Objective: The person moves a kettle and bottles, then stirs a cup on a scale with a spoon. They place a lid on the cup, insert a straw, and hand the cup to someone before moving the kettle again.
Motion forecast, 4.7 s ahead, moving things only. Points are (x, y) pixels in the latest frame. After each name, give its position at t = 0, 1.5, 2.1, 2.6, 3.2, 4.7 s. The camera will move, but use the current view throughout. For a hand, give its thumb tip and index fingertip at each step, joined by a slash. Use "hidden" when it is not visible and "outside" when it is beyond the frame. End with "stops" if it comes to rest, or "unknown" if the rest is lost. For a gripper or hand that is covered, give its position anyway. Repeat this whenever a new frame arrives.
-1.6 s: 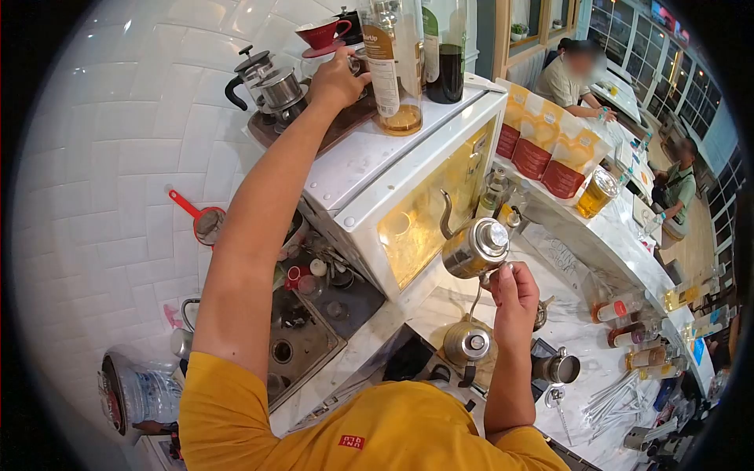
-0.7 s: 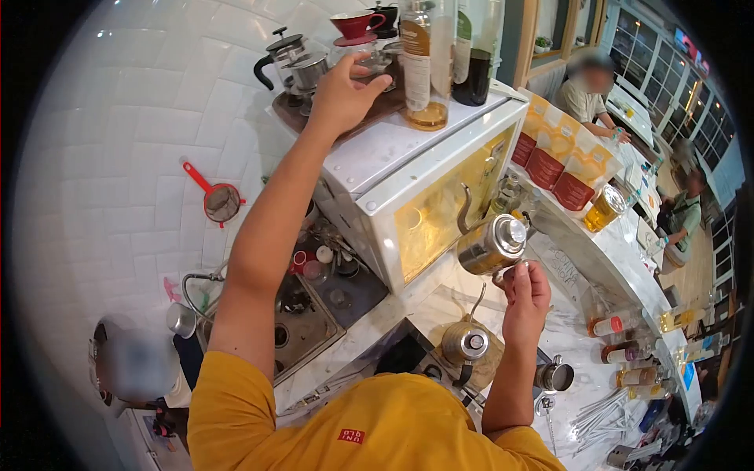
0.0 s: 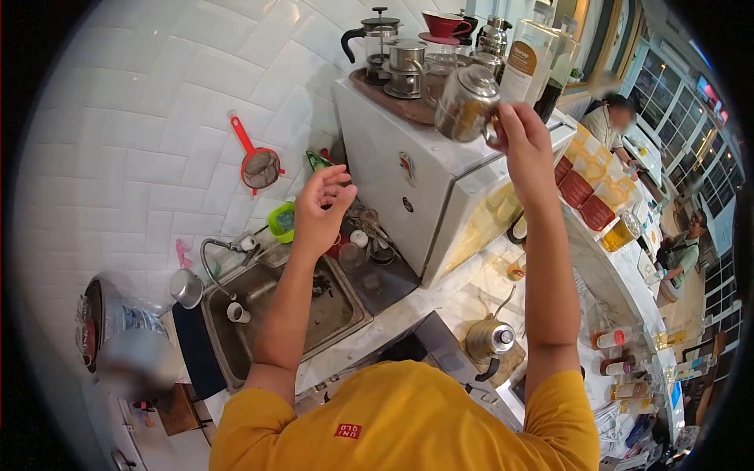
small steel gooseneck kettle: (467, 104) (463, 49) (447, 48) (448, 59) (446, 67) (447, 68)
syrup bottle with brown and white label: (525, 65) (525, 65) (525, 65) (525, 65) (525, 65) (609, 180)
left hand: (353, 189)/(342, 168) (316, 210)/(313, 193) (303, 216)/(298, 198) (306, 214)/(302, 197) (309, 220)/(305, 201) (433, 295)/(436, 273)
right hand: (500, 105)/(493, 115) (484, 47)/(488, 60) (460, 42)/(467, 51) (455, 55)/(461, 63) (456, 66)/(468, 67) (583, 198)/(603, 176)

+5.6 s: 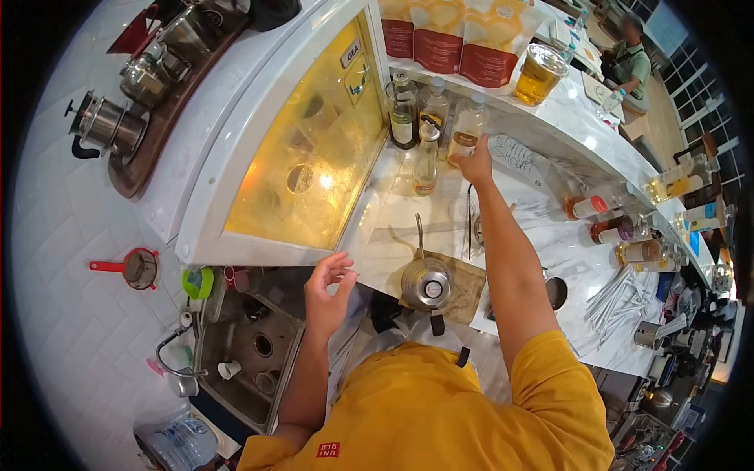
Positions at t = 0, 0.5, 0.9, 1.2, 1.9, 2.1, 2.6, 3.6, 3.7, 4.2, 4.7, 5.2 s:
dark syrup bottle with green label: (273, 12) (273, 12) (273, 12) (273, 12) outside outside (390, 32) (506, 150) (505, 151) (500, 145) (489, 137) (488, 136)
left hand: (353, 273)/(344, 254) (349, 271)/(342, 252) (351, 266)/(339, 243) (341, 254)/(316, 215) (324, 256)/(296, 204) (321, 248)/(291, 196) (313, 164)/(364, 147) (393, 210)/(396, 191) (385, 216)/(387, 196) (369, 227)/(367, 210) (380, 226)/(381, 210) (387, 237)/(385, 220)
right hand: (450, 157)/(471, 134) (446, 144)/(468, 127) (454, 152)/(479, 141) (465, 113)/(468, 114) outside outside (357, 127)/(380, 17) (494, 161)/(517, 124) (492, 162)/(514, 129) (490, 152)/(511, 134) (479, 145)/(498, 122) (476, 146)/(503, 126)

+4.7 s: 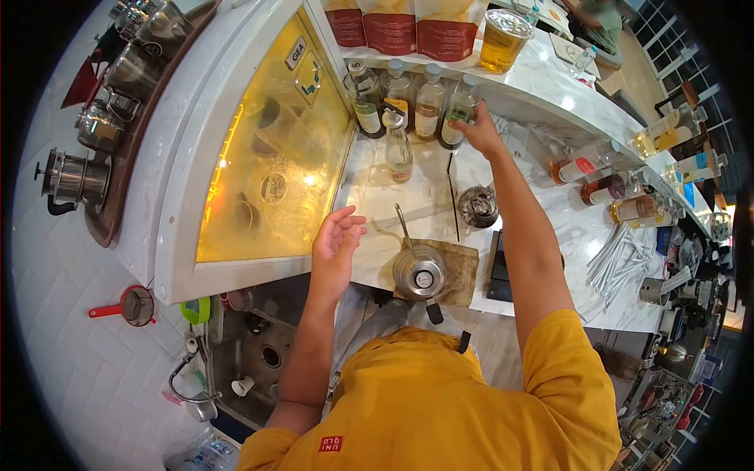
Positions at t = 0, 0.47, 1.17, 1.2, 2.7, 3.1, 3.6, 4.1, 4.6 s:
long metal bar spoon: (566, 307) (566, 307) (566, 307) (566, 307) (563, 300) (569, 309) (599, 318) (597, 307) (586, 305)
left hand: (356, 226)/(355, 209) (365, 237)/(360, 218) (367, 292)/(367, 273) (368, 294)/(368, 275) (546, 343)/(545, 326) (554, 340)/(554, 323) (542, 327)/(541, 307) (545, 294)/(553, 245) (540, 286)/(546, 248)
right hand: (450, 122)/(468, 95) (448, 124)/(473, 99) (472, 272)/(498, 247) (474, 283)/(499, 259) (564, 306)/(564, 302) (568, 311)/(567, 306) (594, 325)/(597, 318) (589, 311)/(590, 308) (575, 304)/(575, 304)

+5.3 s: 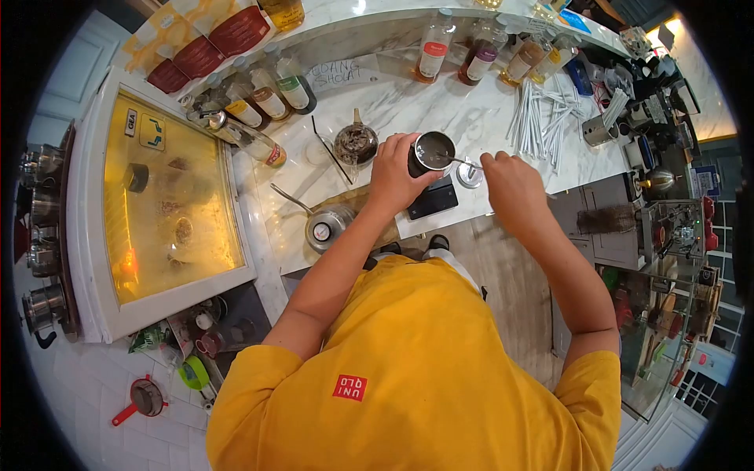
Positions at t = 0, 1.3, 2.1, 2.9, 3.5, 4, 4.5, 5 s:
long metal bar spoon: (479, 167) (484, 188) (484, 184) (483, 185) (486, 190) (491, 167) (494, 160) (491, 158)
right hand: (495, 180)/(493, 174) (494, 209)/(488, 196) (491, 202)/(489, 191) (491, 203)/(486, 191) (494, 205)/(491, 194) (501, 183)/(497, 173) (497, 168)/(497, 161) (489, 165)/(488, 158)

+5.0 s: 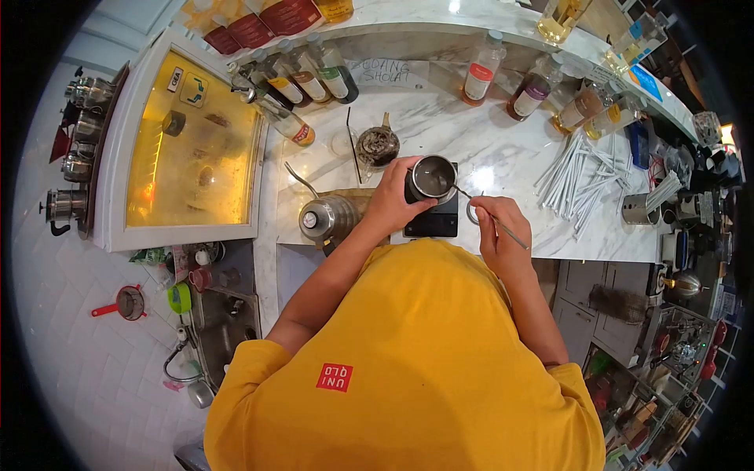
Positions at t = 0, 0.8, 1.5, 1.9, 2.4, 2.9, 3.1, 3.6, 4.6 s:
long metal bar spoon: (478, 204) (474, 215) (471, 217) (464, 217) (461, 220) (461, 218) (461, 217) (460, 218) (458, 222)
right hand: (475, 210)/(476, 203) (458, 203)/(461, 199) (454, 206)/(458, 199) (447, 208)/(453, 202) (444, 211)/(450, 205) stops

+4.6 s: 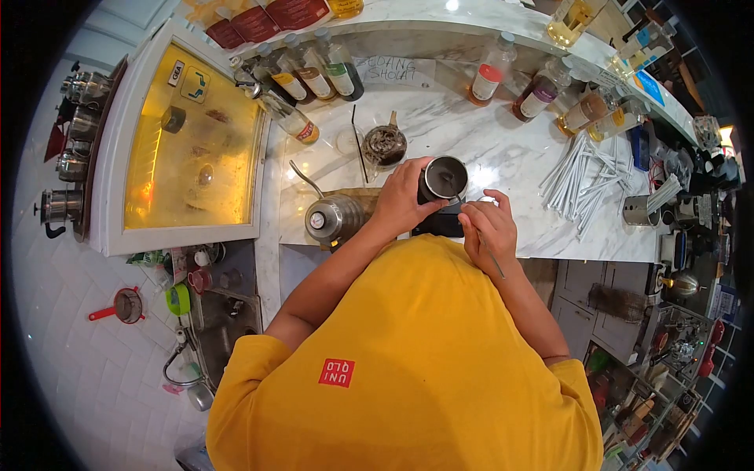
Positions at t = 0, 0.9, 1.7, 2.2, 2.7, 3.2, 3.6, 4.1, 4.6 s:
long metal bar spoon: (474, 225) (477, 223) (483, 220) (494, 216) stops
right hand: (459, 213)/(464, 210) (462, 212)/(466, 211) (469, 211)/(472, 208) (480, 209)/(481, 208) (478, 215)/(480, 210) (475, 214)/(477, 210) (473, 210)/(475, 207) stops

